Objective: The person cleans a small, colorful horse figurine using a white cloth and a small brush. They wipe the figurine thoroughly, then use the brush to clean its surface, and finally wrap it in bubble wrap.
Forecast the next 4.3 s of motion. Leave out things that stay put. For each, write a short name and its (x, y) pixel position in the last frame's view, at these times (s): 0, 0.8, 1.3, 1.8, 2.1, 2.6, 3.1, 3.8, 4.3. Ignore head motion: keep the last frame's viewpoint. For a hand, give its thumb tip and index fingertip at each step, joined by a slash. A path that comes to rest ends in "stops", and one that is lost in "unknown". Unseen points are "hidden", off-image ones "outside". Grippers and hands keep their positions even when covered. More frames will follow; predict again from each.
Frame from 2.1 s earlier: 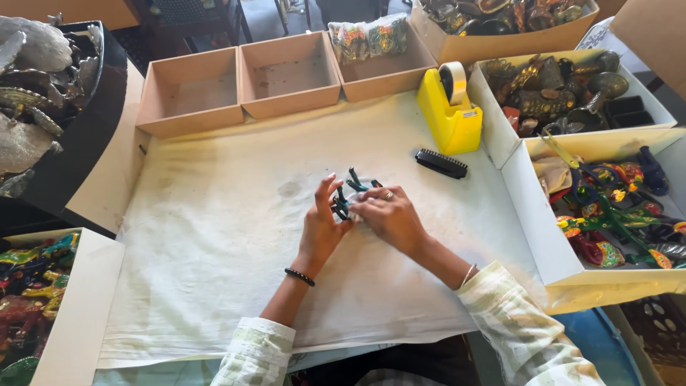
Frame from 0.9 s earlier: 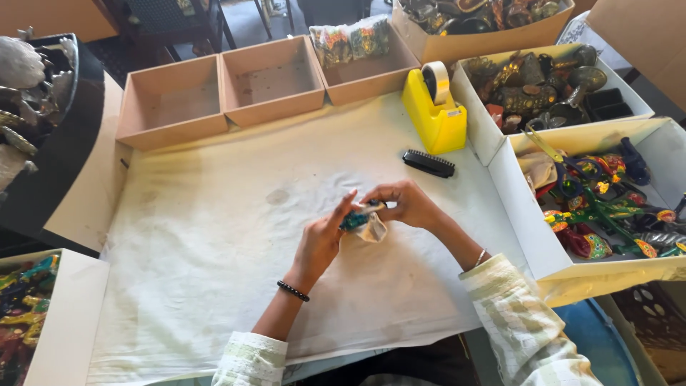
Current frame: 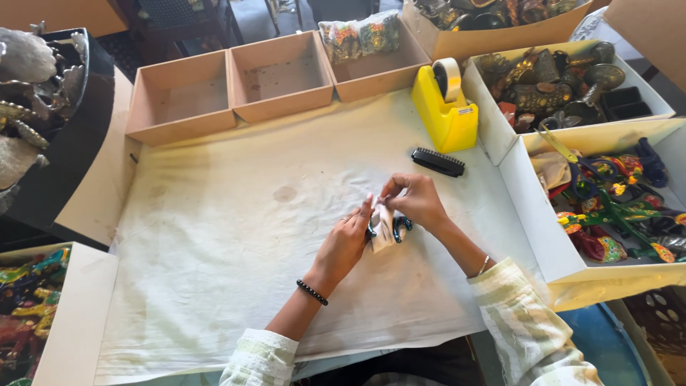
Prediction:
teal painted horse figurine: (386, 228) (381, 226) (369, 218) (366, 211) (349, 201) (355, 208) (366, 215) (363, 206) (347, 196)
small white cloth: (383, 228) (400, 165) (355, 193) (350, 193) (360, 182) (364, 207) (365, 200) (356, 185) (343, 185)
left hand: (366, 236)/(368, 196) (381, 242)/(360, 184) (374, 228)/(367, 197) (358, 210)/(354, 192) (334, 197)/(337, 184) (357, 211)/(356, 203) (373, 229)/(368, 219) (360, 221)/(359, 199) (352, 209)/(351, 197)
right hand: (382, 205)/(382, 200) (410, 167)/(416, 147) (379, 207)/(372, 202) (385, 203)/(376, 199) (386, 203)/(379, 198) (380, 195)/(375, 187) (371, 202)/(374, 196) (364, 228)/(366, 200) (361, 217)/(352, 193)

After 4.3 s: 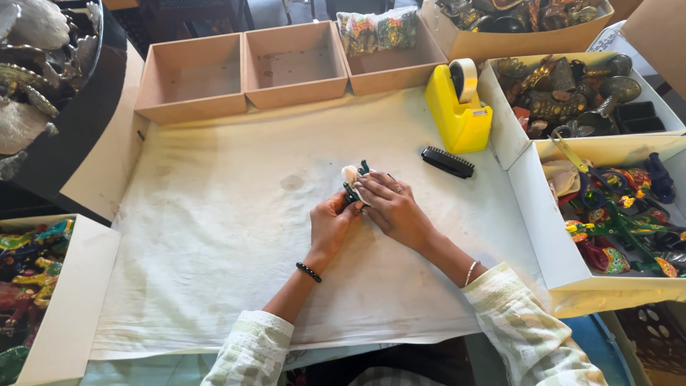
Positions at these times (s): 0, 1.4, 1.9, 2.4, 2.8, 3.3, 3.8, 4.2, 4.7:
teal painted horse figurine: (355, 189) (364, 204) (372, 212) (378, 222) (383, 214) (383, 212) (369, 208) (356, 209) (358, 211)
small white cloth: (352, 177) (384, 195) (396, 195) (366, 212) (380, 192) (401, 186) (362, 179) (380, 194) (387, 210)
left hand: (359, 202)/(358, 190) (344, 191)/(343, 184) (366, 200)/(362, 193) (362, 209)/(367, 192) (377, 220)/(378, 195) (396, 242)/(372, 178) (370, 221)/(375, 187) (338, 202)/(377, 209) (333, 200)/(378, 213)
right hand: (368, 210)/(360, 186) (374, 213)/(370, 179) (388, 194)/(386, 180) (376, 217)/(362, 198) (387, 202)/(385, 185) (403, 189)/(392, 166) (389, 196)/(376, 170) (381, 203)/(380, 195) (381, 208)/(369, 201)

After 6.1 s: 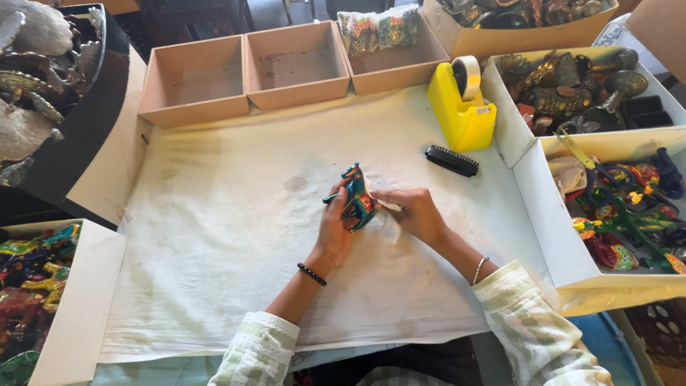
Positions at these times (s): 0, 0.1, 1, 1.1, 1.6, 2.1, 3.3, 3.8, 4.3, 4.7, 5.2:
teal painted horse figurine: (356, 200) (355, 205) (332, 200) (328, 188) (377, 171) stops
small white cloth: (387, 208) (381, 198) (350, 219) (369, 203) (402, 176) hidden hidden hidden hidden hidden hidden
left hand: (340, 188)/(351, 177) (337, 189)/(355, 182) (312, 192)/(342, 191) (305, 177)/(311, 173) (312, 195)/(286, 180) outside outside outside outside outside outside
right hand: (384, 208)/(374, 188) (385, 206)/(375, 183) (377, 227)/(356, 223) (388, 200)/(365, 189) (397, 167)/(406, 140) (366, 186)/(367, 169) outside outside outside outside (304, 377)/(295, 369)

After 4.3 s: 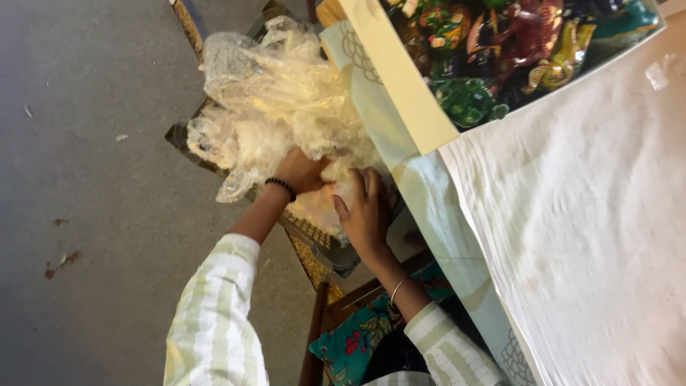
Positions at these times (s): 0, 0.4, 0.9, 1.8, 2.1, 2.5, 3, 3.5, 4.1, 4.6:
piece of clear bubble wrap: (341, 199) (326, 198) (405, 282) outside outside outside outside outside outside outside
left hand: (336, 184)/(341, 150) (329, 171)/(330, 139) (334, 173)/(333, 143) (355, 189)/(377, 126) (421, 190)/(428, 171) outside outside outside (685, 117)/(673, 142) outside
right hand: (336, 196)/(351, 172) (345, 208)/(340, 198) (432, 301)/(431, 284) outside outside outside outside outside outside outside

